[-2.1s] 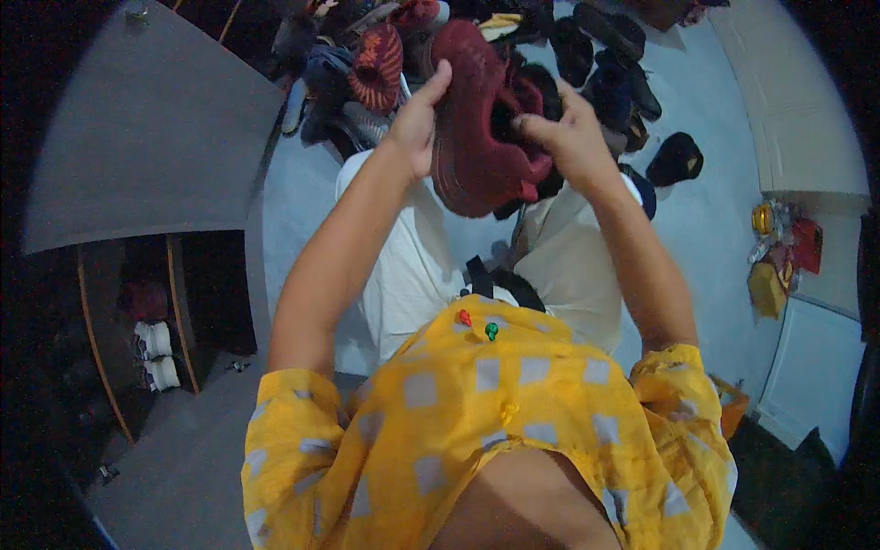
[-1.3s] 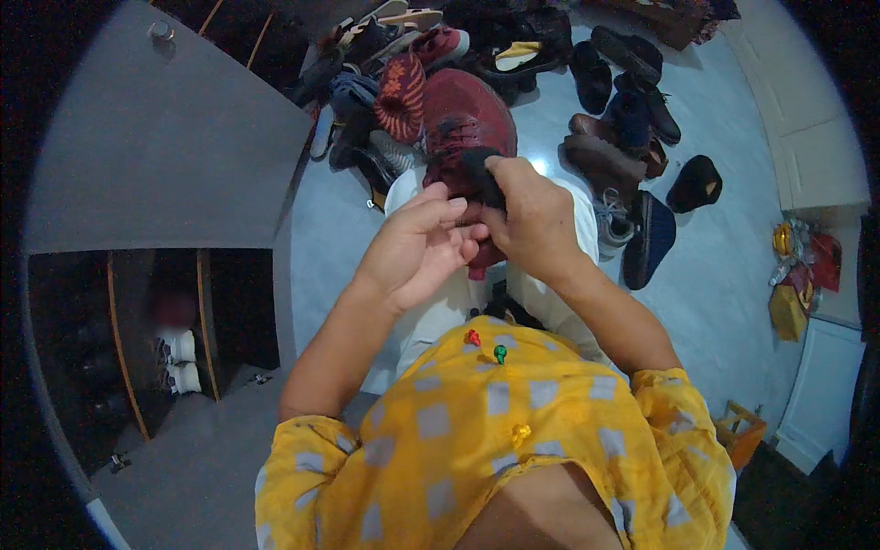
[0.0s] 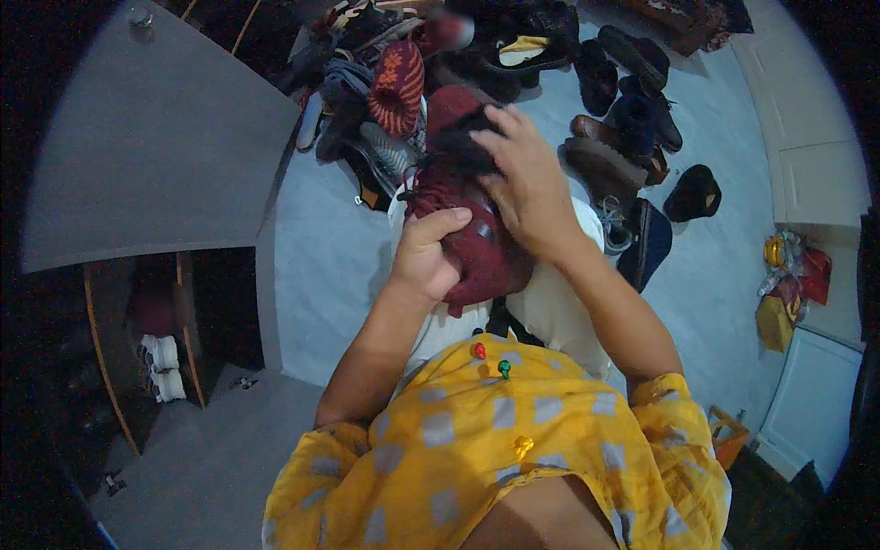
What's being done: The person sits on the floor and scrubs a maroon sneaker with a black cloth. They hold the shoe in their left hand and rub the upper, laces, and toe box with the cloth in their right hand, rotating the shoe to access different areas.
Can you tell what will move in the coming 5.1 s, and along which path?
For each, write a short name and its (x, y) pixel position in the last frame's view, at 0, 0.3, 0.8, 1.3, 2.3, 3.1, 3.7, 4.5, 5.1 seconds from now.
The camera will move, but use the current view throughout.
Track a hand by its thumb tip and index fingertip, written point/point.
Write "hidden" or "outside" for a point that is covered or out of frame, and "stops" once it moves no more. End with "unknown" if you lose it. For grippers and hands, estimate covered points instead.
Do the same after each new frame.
black cloth: (470, 142) (452, 79) (485, 181) (447, 122) (449, 133) (514, 158) (468, 92) (502, 145) (444, 77)
right hand: (486, 183)/(476, 138) (467, 111)/(465, 78) (490, 247)/(481, 212) (462, 131)/(449, 104) (473, 152)/(457, 121) (521, 193)/(526, 150) (473, 107)/(474, 83) (512, 176)/(509, 138) (442, 87)/(448, 75)

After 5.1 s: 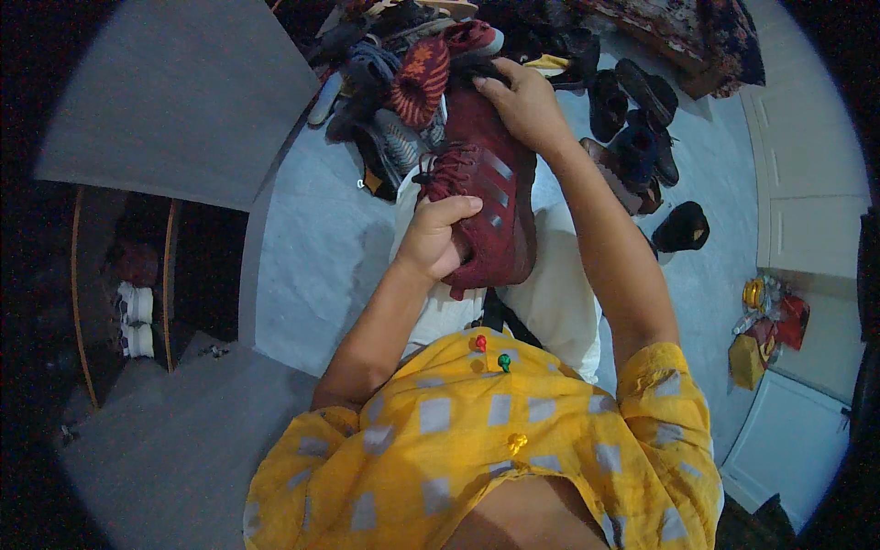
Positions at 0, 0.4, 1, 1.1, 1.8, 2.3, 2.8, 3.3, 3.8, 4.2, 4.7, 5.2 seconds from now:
maroon sneaker: (485, 188) (486, 193) (482, 185) (481, 185) (472, 184) (465, 185) (459, 182) (457, 182) (461, 176) (461, 183) (464, 170) (459, 175)
black cloth: (480, 73) (516, 111) (518, 125) (521, 143) (504, 125) (508, 180) (495, 183) (502, 204) (484, 212) (454, 157) (457, 210) (440, 199)
left hand: (476, 203)/(489, 176) (479, 205)/(492, 173) (465, 198)/(481, 169) (465, 198)/(480, 170) (454, 192)/(469, 165) (446, 194)/(465, 168) (444, 189)/(460, 165) (436, 187)/(456, 164) (438, 188)/(467, 173) (428, 170)/(455, 154) (409, 168)/(460, 161) (392, 165)/(445, 157)
right hand: (477, 81)/(483, 73) (519, 127)/(524, 105) (517, 148)/(526, 125) (518, 167)/(527, 141) (512, 146)/(512, 121) (515, 220)/(516, 190) (510, 206)/(509, 177) (509, 243)/(507, 213) (493, 265)/(488, 226) (472, 181)/(458, 151) (469, 253)/(457, 223) (460, 220)/(440, 200)

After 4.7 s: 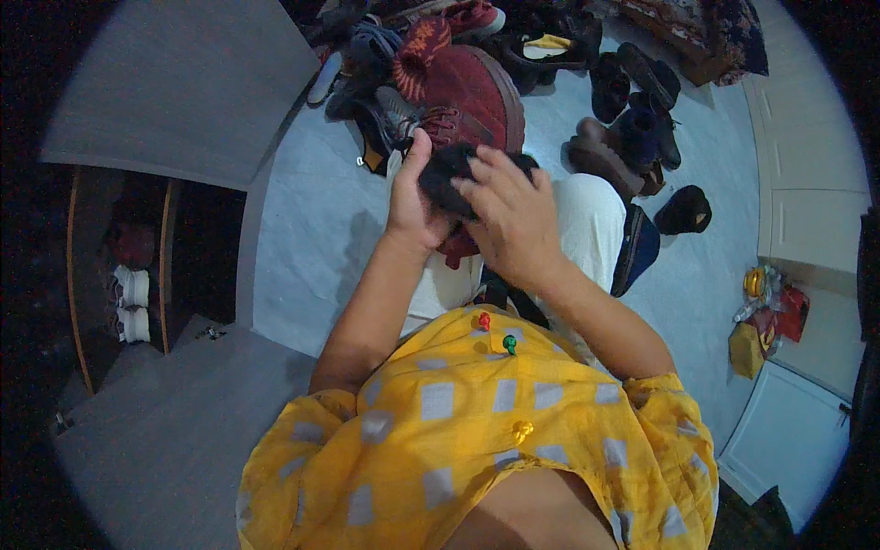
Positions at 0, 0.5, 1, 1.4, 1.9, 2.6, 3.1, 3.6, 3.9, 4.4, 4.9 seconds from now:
maroon sneaker: (467, 137) (462, 142) (464, 148) (469, 148) (483, 152) (478, 217) (466, 241) (474, 242) (461, 247) (473, 236) (496, 197)
black cloth: (461, 175) (443, 164) (462, 148) (458, 284) (649, 176) (557, 143) (492, 196) (518, 181) (498, 189) (519, 183) (590, 186)
left hand: (411, 134)/(463, 129) (394, 132)/(448, 123) (403, 130)/(451, 119) (427, 132)/(461, 125) (489, 213)/(464, 210) (494, 285)/(493, 273) (512, 288)/(516, 255) (518, 273)/(525, 247) (521, 290)/(529, 257) (518, 267)/(524, 248) (489, 253)/(491, 249)
right hand: (472, 219)/(460, 188) (463, 185)/(443, 164) (477, 181)/(463, 154) (484, 317)/(467, 283) (652, 190)/(672, 154) (557, 176)/(550, 143) (487, 213)/(483, 203) (525, 192)/(516, 178) (453, 214)/(449, 206) (531, 198)/(523, 179) (599, 220)/(593, 180)

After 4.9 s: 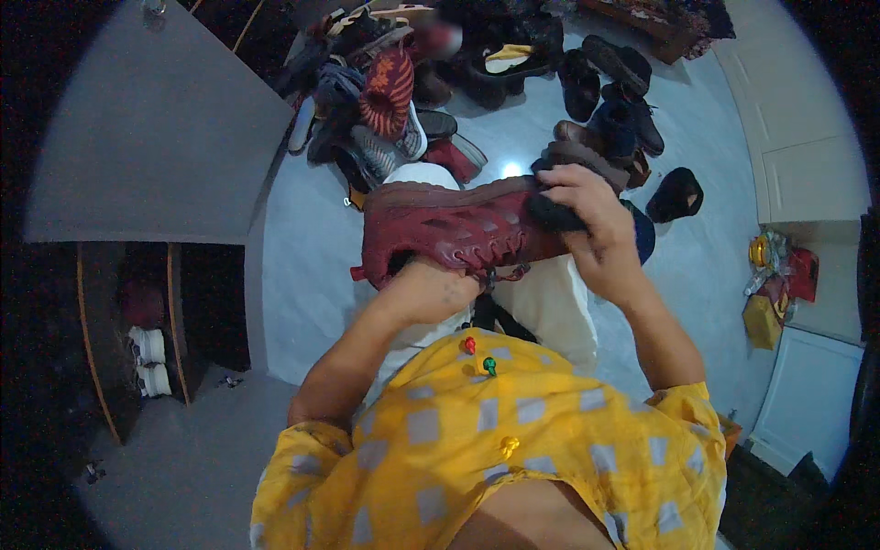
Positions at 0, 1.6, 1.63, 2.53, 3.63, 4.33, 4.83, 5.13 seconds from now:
maroon sneaker: (467, 227) (466, 225) (467, 223) (479, 194) stops
black cloth: (553, 203) (461, 221) (464, 221) (537, 178) (547, 198) (550, 188) (524, 189) (498, 150)
left hand: (468, 282)/(471, 277) (482, 282)/(486, 259) (482, 281)/(487, 258) (481, 233)/(488, 224) (489, 226)/(496, 215) (491, 228)/(498, 219) (489, 200)/(509, 194) (493, 170)/(519, 172)
right hand: (569, 234)/(553, 198) (464, 245)/(450, 221) (472, 245)/(457, 220) (547, 192)/(538, 162) (543, 230)/(539, 197) (546, 222)/(541, 184) (510, 224)/(514, 178) (501, 176)/(494, 129)

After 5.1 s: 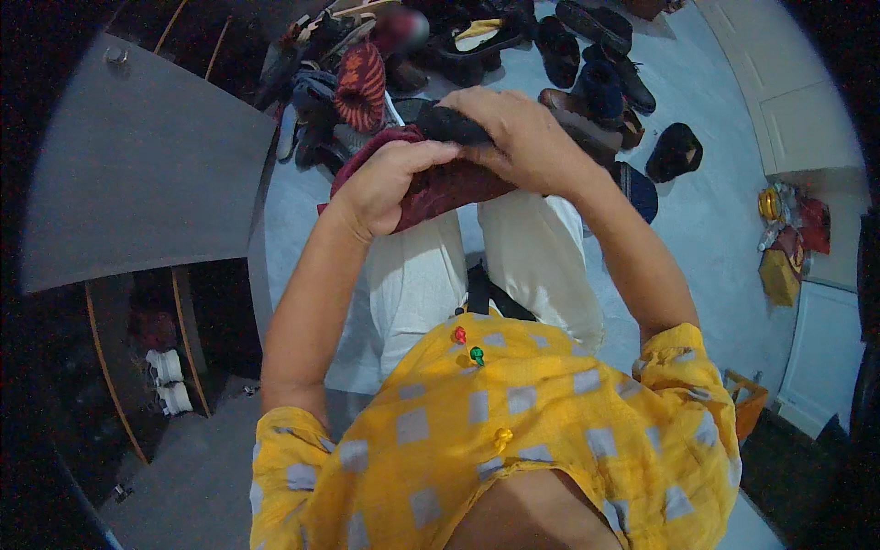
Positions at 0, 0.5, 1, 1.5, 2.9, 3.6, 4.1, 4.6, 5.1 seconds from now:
maroon sneaker: (437, 179) (433, 166) (433, 169) (435, 166) (447, 168) (446, 163) (444, 164) (443, 159) (452, 165)
black cloth: (455, 125) (479, 152) (524, 153) (462, 163) (490, 131) (484, 96) (507, 129) (498, 105) (537, 117)
left hand: (449, 146)/(479, 143) (428, 100)/(477, 122) (450, 160)/(460, 155) (438, 162)/(448, 156) (440, 165)/(458, 151) (441, 165)/(452, 155) (442, 164)/(454, 151) (444, 163)/(453, 154) (449, 180)/(452, 178)
right hand: (463, 151)/(447, 105) (463, 216)/(450, 169) (518, 183)/(512, 133) (476, 192)/(458, 155) (499, 162)/(498, 126) (488, 118)/(486, 92) (521, 163)/(509, 116) (494, 115)/(490, 102) (538, 139)/(534, 119)

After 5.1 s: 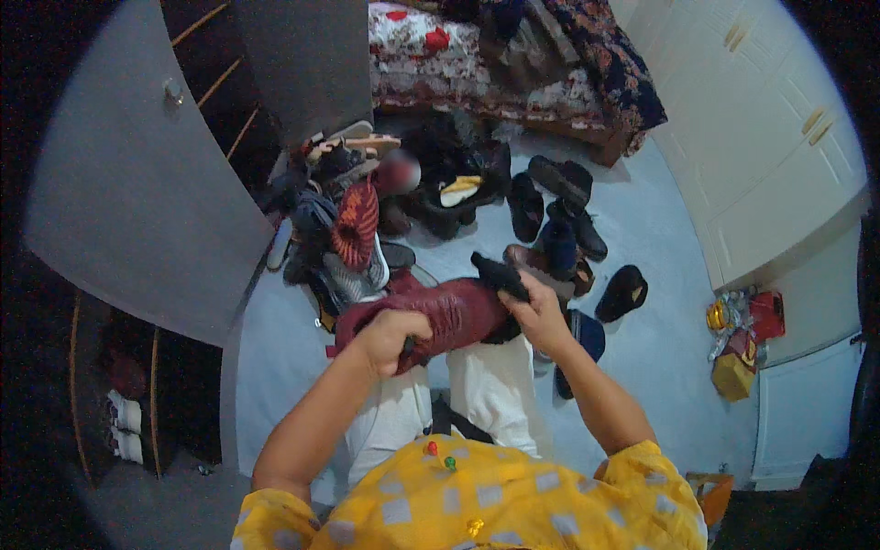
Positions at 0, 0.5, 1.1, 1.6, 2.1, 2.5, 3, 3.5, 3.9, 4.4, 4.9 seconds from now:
maroon sneaker: (432, 315) (418, 331) (432, 334) (411, 355) (400, 349) (409, 352) (403, 350) (411, 364) (399, 368) stops
black cloth: (500, 279) (452, 303) (493, 310) (471, 330) (411, 323) (438, 324) (408, 326) (432, 333) (437, 359) (400, 305) (422, 337)
left hand: (428, 327)/(430, 325) (433, 369)/(436, 365) (433, 368)/(439, 364) (437, 366)/(438, 355) (438, 368)/(440, 350) (442, 366)/(443, 357) (442, 373)/(444, 360) (428, 369)/(415, 354) (392, 377)/(387, 347) (399, 372)/(393, 339) (399, 375)/(396, 351)
right hand: (499, 298)/(498, 281) (459, 317)/(453, 292) (503, 326)/(493, 305) (490, 348)/(481, 321) (427, 343)/(407, 316) (450, 342)/(444, 320) (413, 341)/(400, 317) (435, 348)/(439, 327) (437, 378)/(434, 357) (413, 314)/(400, 285) (436, 351)/(420, 328)

